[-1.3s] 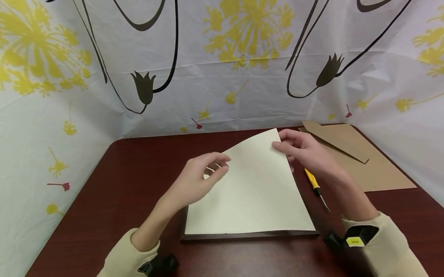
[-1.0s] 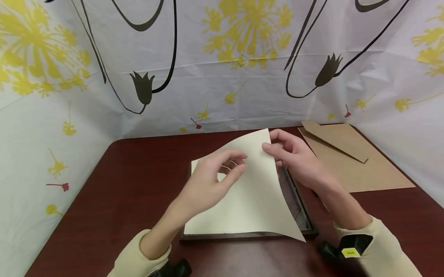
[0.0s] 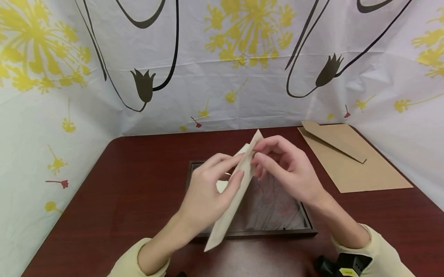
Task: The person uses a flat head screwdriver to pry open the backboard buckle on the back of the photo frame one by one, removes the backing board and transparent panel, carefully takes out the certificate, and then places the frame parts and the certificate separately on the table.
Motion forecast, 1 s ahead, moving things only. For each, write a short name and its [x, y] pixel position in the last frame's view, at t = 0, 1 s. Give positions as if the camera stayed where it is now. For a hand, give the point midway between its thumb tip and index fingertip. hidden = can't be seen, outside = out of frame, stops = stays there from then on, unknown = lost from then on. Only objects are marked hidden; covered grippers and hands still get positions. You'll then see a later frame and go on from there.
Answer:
cream paper certificate: [234, 189] [217, 149]
left hand: [249, 164] [191, 147]
right hand: [260, 155] [269, 140]

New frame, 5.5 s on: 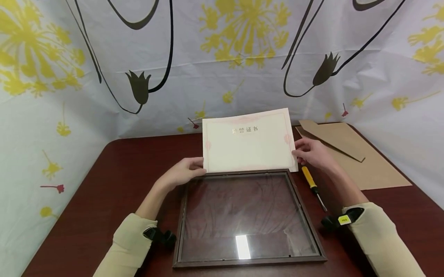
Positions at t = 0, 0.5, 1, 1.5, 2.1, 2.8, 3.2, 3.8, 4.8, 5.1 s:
left hand: [210, 165] [211, 169] [210, 169] [203, 168] [194, 175] [192, 182] [194, 180] [190, 171] stops
right hand: [296, 150] [297, 154] [298, 154] [299, 154] [289, 171] stops

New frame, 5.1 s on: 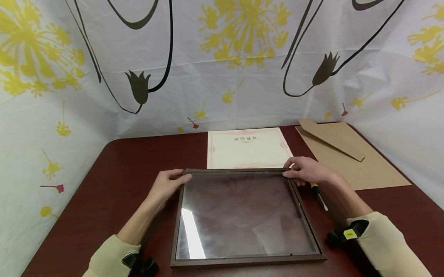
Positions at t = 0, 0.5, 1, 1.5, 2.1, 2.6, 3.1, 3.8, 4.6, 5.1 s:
transparent plastic panel: [242, 211] [242, 212] [242, 212] [241, 211] [232, 202] [227, 186] [221, 165] [206, 133] [168, 132] [149, 145]
left hand: [191, 173] [191, 178] [192, 177] [193, 173] [191, 176] [181, 159] [169, 140] [151, 115] [112, 117] [99, 124]

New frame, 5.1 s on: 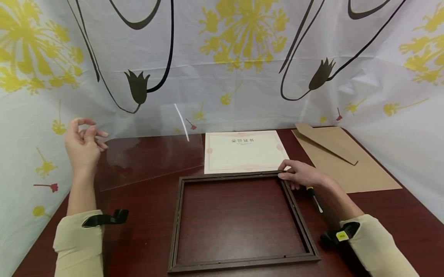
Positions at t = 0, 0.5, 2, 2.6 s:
transparent plastic panel: [147, 145] [145, 156] [153, 159] [159, 159]
left hand: [97, 123] [96, 126] [120, 157] [126, 159]

